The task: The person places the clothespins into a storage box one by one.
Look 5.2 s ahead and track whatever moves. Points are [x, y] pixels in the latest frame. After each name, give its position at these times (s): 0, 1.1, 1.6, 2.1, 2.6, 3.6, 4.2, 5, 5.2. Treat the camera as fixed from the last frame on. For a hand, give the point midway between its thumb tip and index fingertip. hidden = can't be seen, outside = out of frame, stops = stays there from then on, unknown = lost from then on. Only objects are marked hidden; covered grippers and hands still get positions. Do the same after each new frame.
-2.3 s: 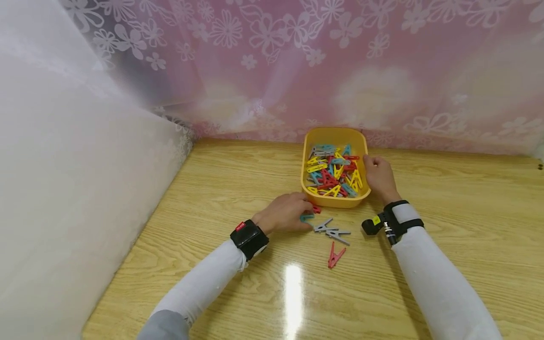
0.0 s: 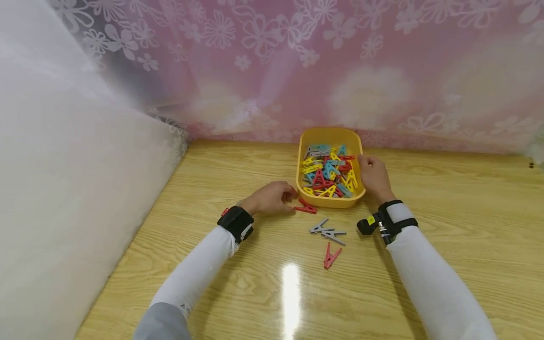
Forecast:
red clothespin: [306, 207] [310, 185] [315, 155] stops
left hand: [300, 205] [303, 186] [326, 154] [325, 178] [321, 224] [329, 228] [327, 225] [329, 151] [326, 160]

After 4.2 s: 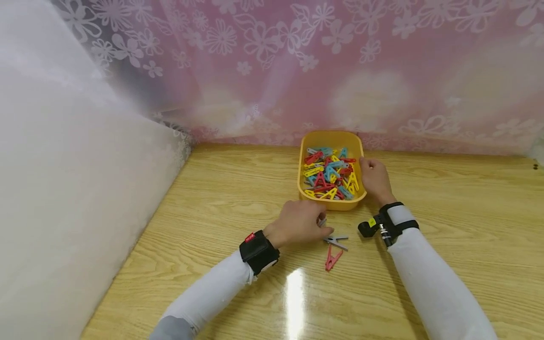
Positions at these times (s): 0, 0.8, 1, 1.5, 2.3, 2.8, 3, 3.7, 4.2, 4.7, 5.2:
gray clothespin: [335, 241] [335, 241] [335, 241] [335, 241] [340, 233] [344, 228] [339, 195] hidden hidden hidden hidden
left hand: [329, 226] [330, 153] [327, 161] [338, 208] [346, 243] [350, 234] [346, 202] [332, 157] [328, 197] [333, 247] [332, 250]

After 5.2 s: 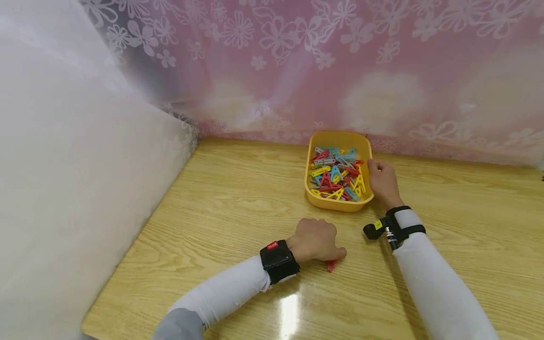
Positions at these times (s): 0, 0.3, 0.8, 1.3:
pinkish-red clothespin: [331, 264] [331, 233] [341, 147] hidden
left hand: [337, 251] [339, 224] [347, 156] [331, 158]

